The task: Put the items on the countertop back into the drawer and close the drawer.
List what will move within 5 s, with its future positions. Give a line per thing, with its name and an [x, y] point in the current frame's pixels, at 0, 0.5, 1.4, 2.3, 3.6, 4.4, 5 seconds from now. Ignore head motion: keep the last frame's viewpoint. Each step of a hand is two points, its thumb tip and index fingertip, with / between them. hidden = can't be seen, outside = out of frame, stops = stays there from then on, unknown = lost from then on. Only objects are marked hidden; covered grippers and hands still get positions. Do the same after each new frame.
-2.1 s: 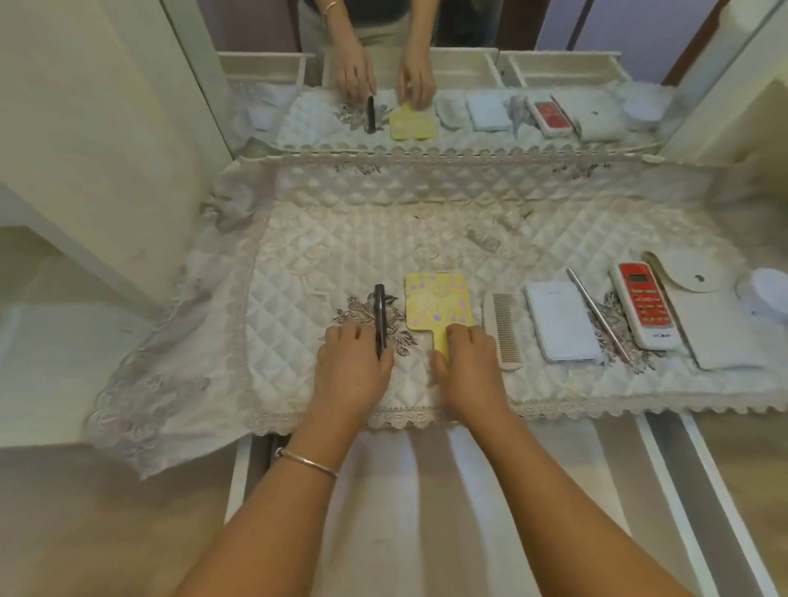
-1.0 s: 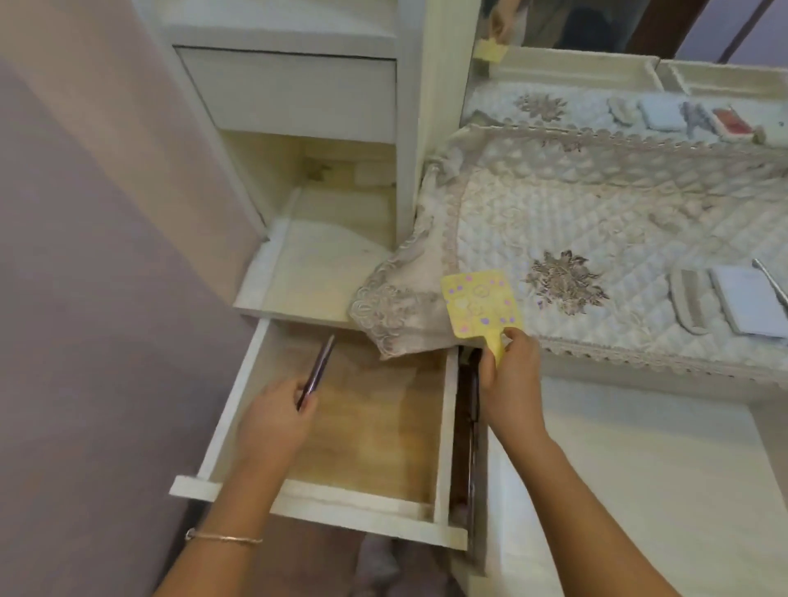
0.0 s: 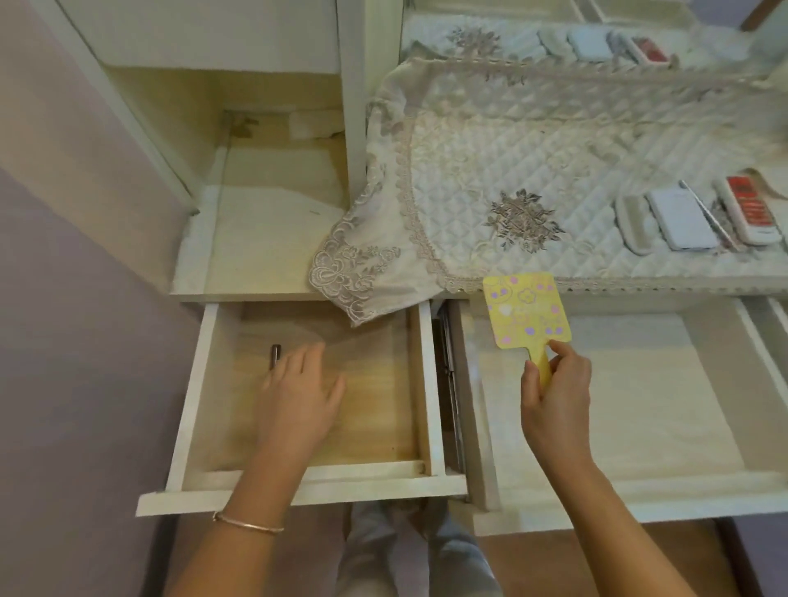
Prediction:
yellow hand mirror: [527, 318] [512, 374] [492, 387] stops
white comb: [634, 224] [634, 224] [634, 224] [637, 211] [565, 392] [572, 392] [576, 392]
white rectangular power bank: [681, 218] [681, 218] [681, 218] [674, 216] [692, 363] [773, 367] [776, 374]
left hand: [342, 367]/[318, 338] [457, 355]/[413, 317] [507, 332]/[466, 299] [655, 226]/[622, 194] [565, 385]/[552, 378] [687, 364]/[637, 331] outside/[775, 297]
right hand: [531, 362]/[548, 339] [529, 400]/[526, 388] [615, 384]/[645, 340] [670, 223]/[697, 196] [695, 385]/[727, 347] outside outside

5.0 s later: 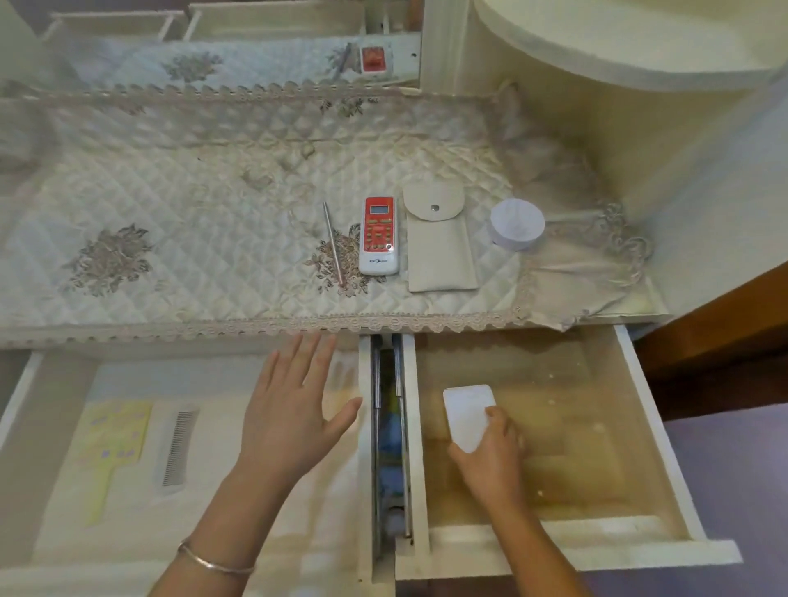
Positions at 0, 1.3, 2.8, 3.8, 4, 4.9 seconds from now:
white rectangular power bank: [472, 418] [453, 431] stops
thin silver stick: [332, 243] [331, 235] [376, 403] [131, 424] outside outside
red and white remote control: [379, 234] [378, 228] [507, 416] stops
left hand: [354, 397]/[325, 342] [343, 243]/[322, 249] [377, 435]/[372, 443] [130, 475]/[130, 486] outside outside
right hand: [451, 439]/[490, 403] [351, 237]/[390, 205] [490, 441]/[527, 415] [288, 431]/[298, 345] [99, 483]/[111, 387] outside

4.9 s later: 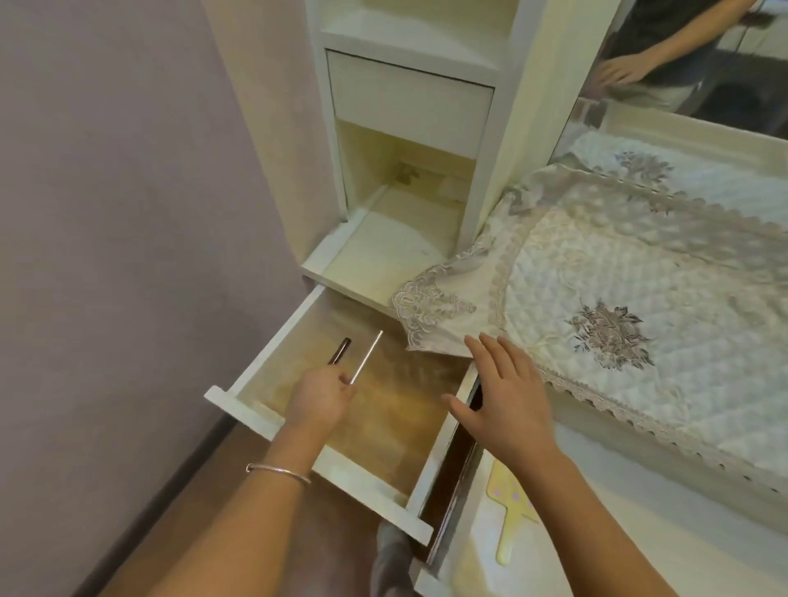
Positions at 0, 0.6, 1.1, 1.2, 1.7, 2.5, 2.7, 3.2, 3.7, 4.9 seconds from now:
thin silver stick: [366, 358] [366, 373] [373, 392] stops
cream snap pouch: outside outside outside outside outside outside outside outside outside [670, 584]
left hand: [351, 383]/[349, 380] [355, 392]/[350, 393] [394, 380]/[380, 314] [412, 396]/[399, 317] outside/[646, 446] outside outside outside outside outside/[642, 566]
right hand: [444, 391]/[467, 331] [460, 366]/[489, 327] [478, 436]/[522, 389] [497, 464]/[547, 417] outside outside outside outside outside outside

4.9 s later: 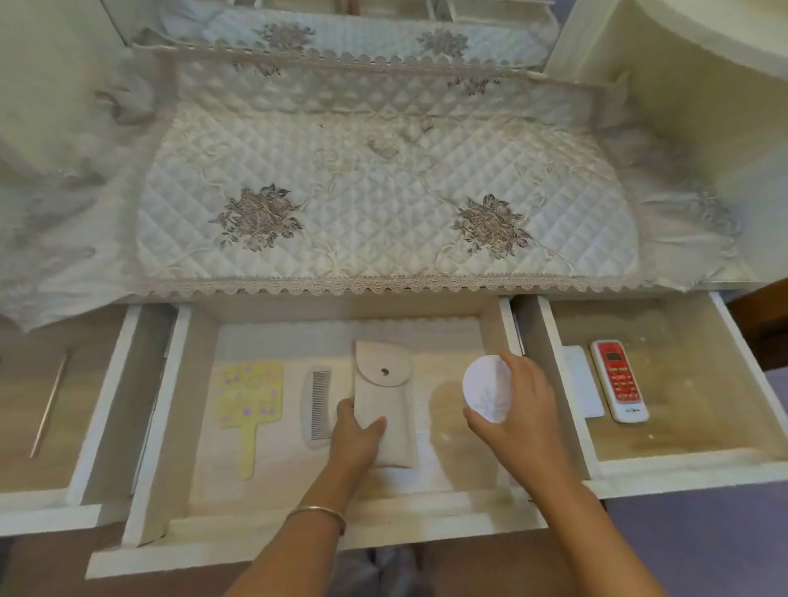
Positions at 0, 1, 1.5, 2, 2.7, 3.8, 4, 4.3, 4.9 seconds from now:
round white jar: [491, 388] [391, 395] [89, 401] [98, 394] [63, 381] hidden hidden hidden hidden
small white drawer with wooden bottom: [49, 412] [49, 412] [49, 412] [49, 412] [49, 412] [41, 356] [45, 345] [66, 333] [49, 329]
left hand: [383, 419]/[362, 402] [225, 475]/[194, 437] outside outside outside outside outside outside outside
right hand: [467, 412]/[496, 353] [380, 438]/[380, 365] [33, 452]/[43, 370] [67, 419]/[74, 359] [11, 413]/[26, 363] [56, 390]/[75, 304] [70, 354]/[81, 273] [106, 334]/[94, 272] [60, 333]/[79, 270]

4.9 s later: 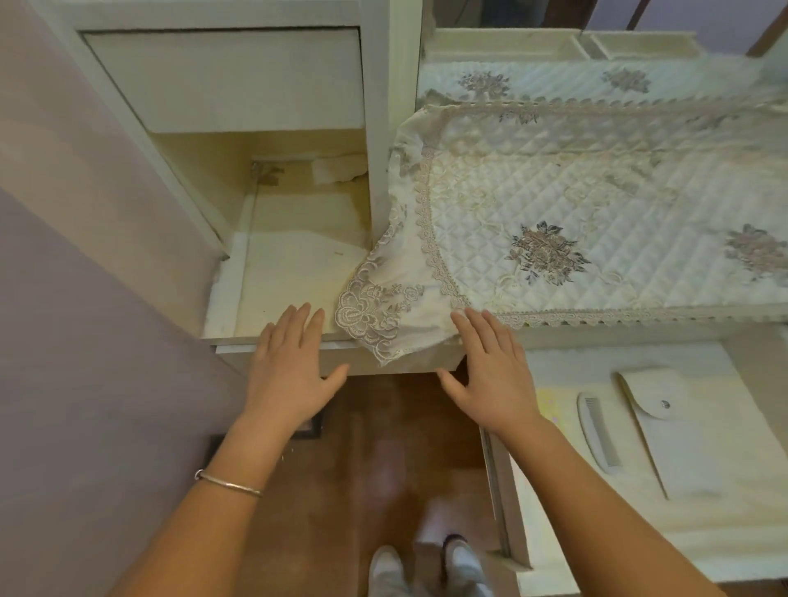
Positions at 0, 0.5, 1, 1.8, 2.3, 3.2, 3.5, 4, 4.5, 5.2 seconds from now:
wide white drawer: [653, 455] [653, 455] [638, 433] [620, 407] [601, 366] [578, 349] stops
left hand: [348, 353]/[318, 297] [611, 475]/[553, 378] outside/[658, 548] [653, 513]/[624, 451] [601, 393]/[588, 323] [633, 340]/[604, 287] outside/[730, 305] outside outside outside
right hand: [440, 365]/[453, 308] [684, 480]/[723, 398] outside outside [728, 384]/[766, 314] [742, 331]/[760, 283] outside outside outside outside

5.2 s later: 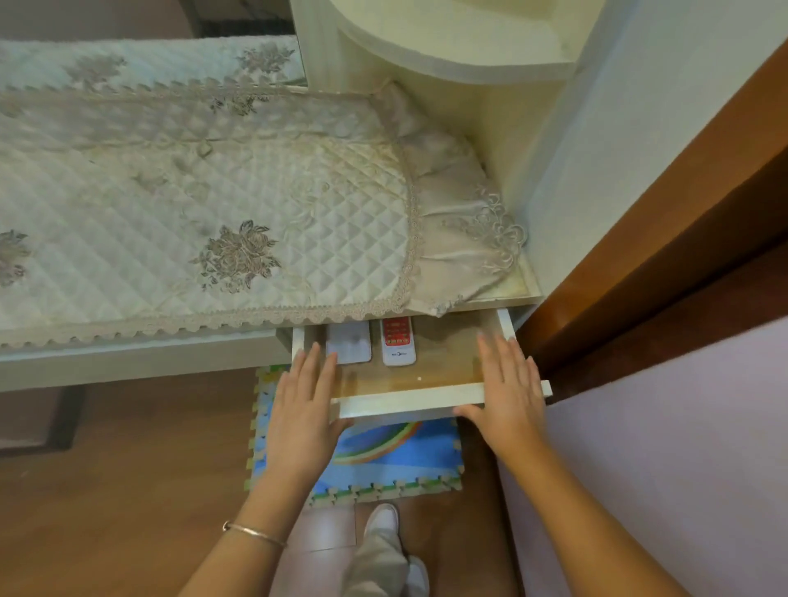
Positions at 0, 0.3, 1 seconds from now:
small white drawer with wooden bottom: [412, 363] [406, 339] [400, 332]
left hand: [346, 429]/[330, 357] [343, 361]/[328, 291] [340, 342]/[329, 286]
right hand: [453, 402]/[483, 327] [446, 353]/[465, 271] [447, 313]/[460, 259]

